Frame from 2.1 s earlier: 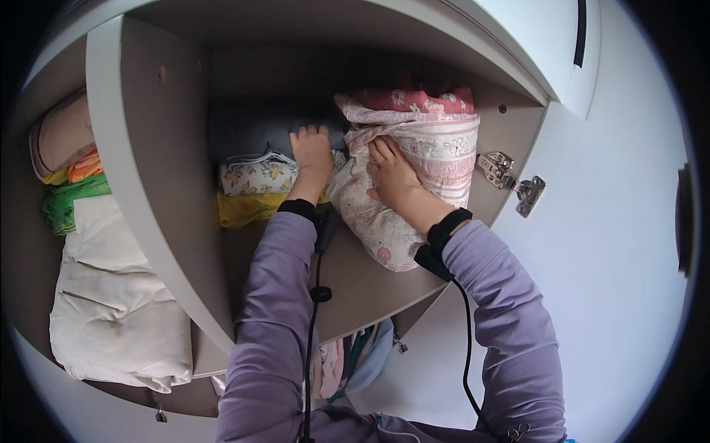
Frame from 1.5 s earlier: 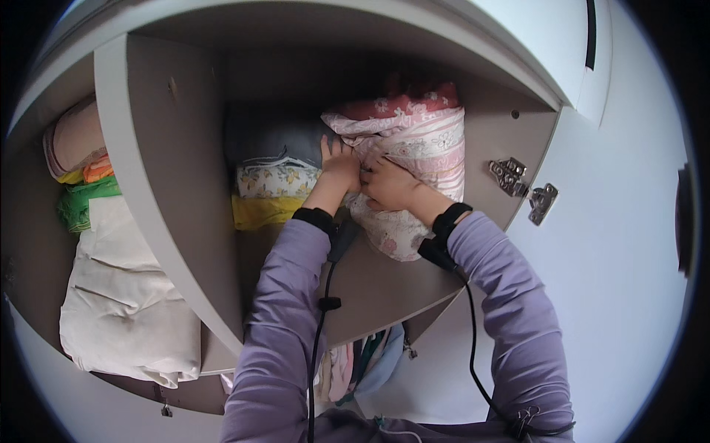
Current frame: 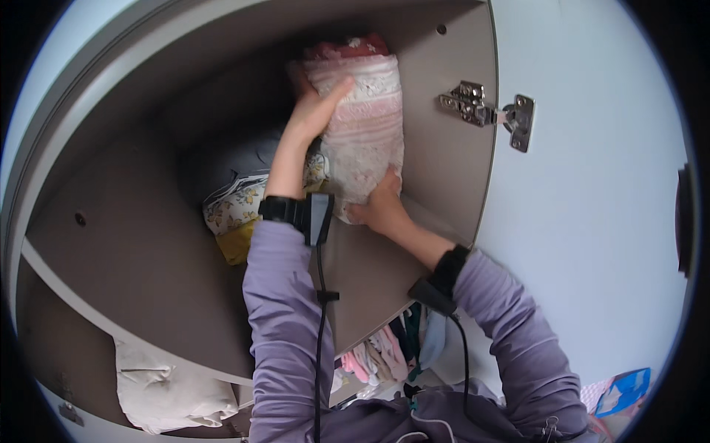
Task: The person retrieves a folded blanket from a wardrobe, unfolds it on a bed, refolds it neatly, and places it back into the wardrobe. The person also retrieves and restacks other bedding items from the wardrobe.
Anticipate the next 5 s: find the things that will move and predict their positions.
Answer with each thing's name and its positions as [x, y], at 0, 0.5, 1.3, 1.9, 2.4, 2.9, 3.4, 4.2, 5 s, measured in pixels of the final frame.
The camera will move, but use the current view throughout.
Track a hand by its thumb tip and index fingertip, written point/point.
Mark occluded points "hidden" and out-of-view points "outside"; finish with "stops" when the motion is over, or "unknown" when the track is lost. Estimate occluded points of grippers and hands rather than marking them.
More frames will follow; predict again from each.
pink and red floral bedding bundle: [359, 127] [340, 117] [337, 116] [331, 113] [320, 103] [319, 106] [318, 115] [317, 107] [316, 109]
stack of gray, floral and yellow folded sheets: [238, 197] [238, 197] [240, 183] [242, 192] [238, 186] [240, 184] [245, 188] [244, 173] [244, 173]
left hand: [347, 80]/[306, 62] [308, 86]/[287, 77] [288, 157]/[273, 135] [291, 161]/[280, 142] [293, 160]/[278, 139] [293, 160]/[276, 137] [294, 161]/[275, 137] [320, 71]/[291, 62] [274, 59]/[287, 73]
right hand: [348, 210]/[387, 167] [337, 208]/[344, 191] [339, 168]/[320, 135] [347, 196]/[331, 179] [321, 153]/[315, 140] [310, 178]/[306, 177] [296, 203]/[304, 193] [326, 176]/[341, 159] [332, 179]/[342, 159]

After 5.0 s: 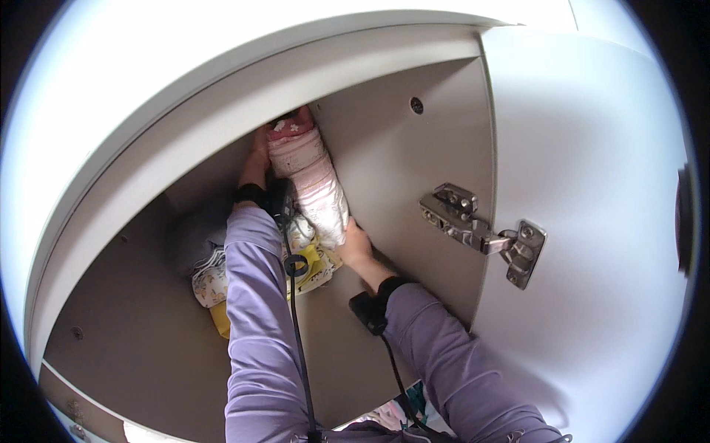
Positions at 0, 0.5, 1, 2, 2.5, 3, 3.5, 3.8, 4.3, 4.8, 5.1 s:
pink and red floral bedding bundle: [309, 175] [308, 176] [313, 185] [272, 179] [272, 179] [272, 179] [272, 179] [297, 164] [306, 149] [310, 159] [310, 159]
stack of gray, floral and yellow folded sheets: [222, 266] [222, 266] [222, 266] [245, 265] [237, 280] [259, 264] [257, 264] [254, 262] [256, 263] [251, 274] [246, 275]
left hand: [262, 120]/[282, 131] [267, 127]/[283, 138] [321, 151]/[266, 131] [256, 241]/[236, 233] [267, 250]/[235, 230] [230, 212]/[213, 214] [240, 231]/[218, 222] [244, 236]/[216, 226] [244, 233]/[217, 227] [240, 255]/[214, 251] [292, 310]/[274, 300]
right hand: [335, 244]/[345, 222] [342, 242]/[350, 226] [342, 246]/[345, 242] [254, 212]/[263, 196] [200, 242]/[200, 239] [234, 219]/[243, 204] [250, 208]/[264, 186] [252, 162]/[266, 145] [235, 152]/[239, 132] [273, 237]/[256, 198] [308, 264]/[263, 228]

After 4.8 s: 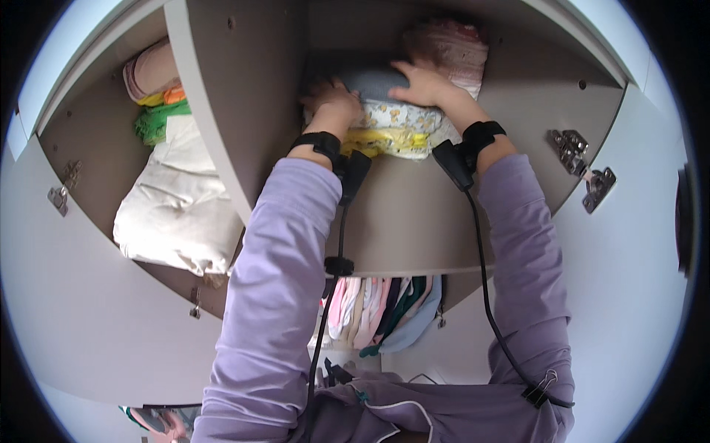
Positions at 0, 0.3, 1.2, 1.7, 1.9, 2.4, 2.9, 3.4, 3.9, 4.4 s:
stack of gray, floral and yellow folded sheets: [377, 109] [364, 108] [371, 105] [369, 102] [366, 104] [372, 106] [375, 107] [374, 108] [372, 109] [362, 105]
left hand: [356, 97]/[330, 82] [364, 167]/[350, 152] [337, 142]/[332, 138] [350, 144]/[343, 138] [380, 104]/[369, 80] [351, 134]/[345, 74] [361, 67]/[340, 59] [360, 80]/[339, 74] [363, 83]/[339, 70] [371, 146]/[354, 131]
right hand: [397, 99]/[399, 65] [401, 141]/[390, 89] [356, 159]/[358, 160] [417, 167]/[434, 161] [399, 131]/[406, 90] [411, 118]/[398, 82] [370, 75]/[381, 59] [354, 61]/[358, 51] [360, 82]/[375, 66] [378, 129]/[398, 93]

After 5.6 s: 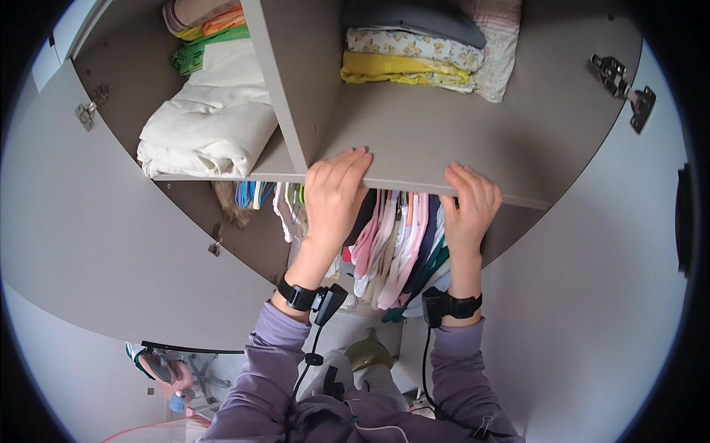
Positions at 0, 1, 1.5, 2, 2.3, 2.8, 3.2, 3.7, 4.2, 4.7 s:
white and pink striped folded blanket: hidden [314, 251] [314, 251] [314, 251] [314, 250] [303, 251] [295, 278] [276, 402] outside outside
left hand: [356, 187]/[366, 159] [279, 339]/[280, 336] [276, 357]/[276, 354] [279, 348]/[280, 346] [283, 346]/[284, 343] [285, 344]/[285, 341] [285, 337]/[286, 331] [291, 365]/[301, 365] outside outside
right hand: [445, 191]/[450, 173] [362, 324]/[365, 319] [327, 319]/[329, 315] [322, 275]/[324, 278] [326, 265]/[325, 269] [308, 248]/[312, 243] [316, 285]/[321, 270] [293, 423]/[306, 411] outside outside

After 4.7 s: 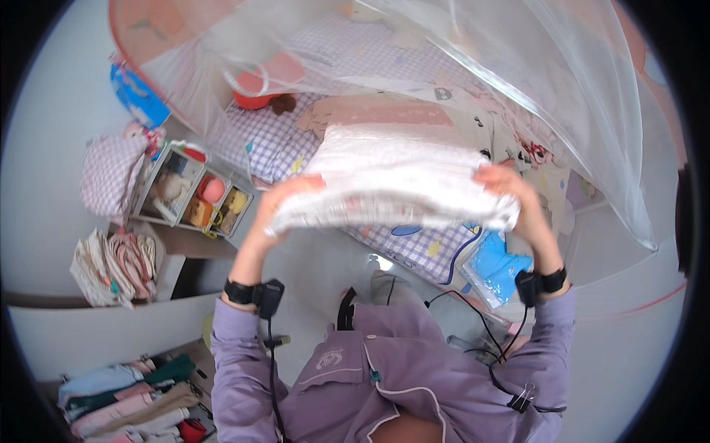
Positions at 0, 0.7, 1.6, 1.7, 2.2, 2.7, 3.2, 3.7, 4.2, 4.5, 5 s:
white and pink striped folded blanket: [390, 179] [402, 193] [396, 202] [396, 198] [396, 196] [394, 196] [390, 192] [388, 229] [388, 233] [388, 228] [390, 206]
left hand: [310, 209]/[316, 189] [358, 210]/[357, 207] [342, 205]/[341, 206] [351, 199]/[344, 192] [362, 186]/[353, 180] [359, 211]/[352, 203] [364, 191]/[359, 182] [340, 275]/[338, 264] [339, 271]/[338, 278] [337, 263]/[338, 270] [348, 232]/[344, 215]
right hand: [487, 208]/[486, 190] [441, 224]/[445, 222] [453, 223]/[456, 223] [447, 212]/[453, 212] [435, 199]/[449, 196] [431, 225]/[441, 223] [440, 203]/[443, 203] [426, 292]/[425, 289] [424, 290]/[419, 295] [425, 287]/[422, 288] [437, 243]/[442, 234]

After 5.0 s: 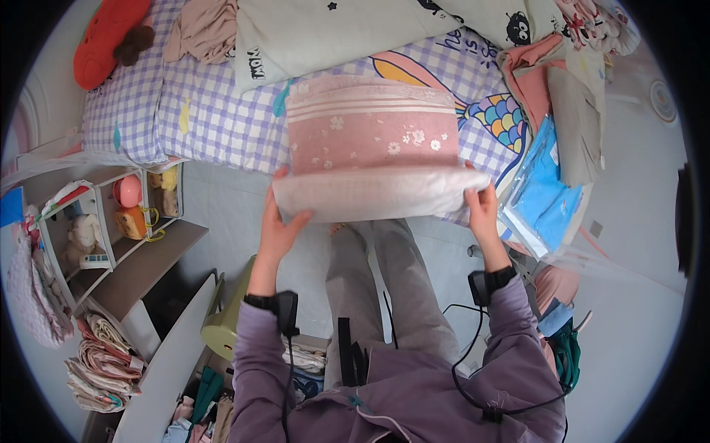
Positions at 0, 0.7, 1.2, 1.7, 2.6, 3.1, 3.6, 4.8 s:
white and pink striped folded blanket: [375, 157] [374, 125] [380, 144] [302, 331] [221, 442] outside hidden hidden
left hand: [308, 209]/[290, 179] [307, 104]/[288, 100] [320, 154]/[316, 153] [289, 365]/[290, 356] outside outside unknown
right hand: [466, 186]/[470, 166] [447, 98]/[456, 94] [448, 131]/[448, 120] [317, 297]/[307, 273] [182, 431]/[169, 427] outside unknown

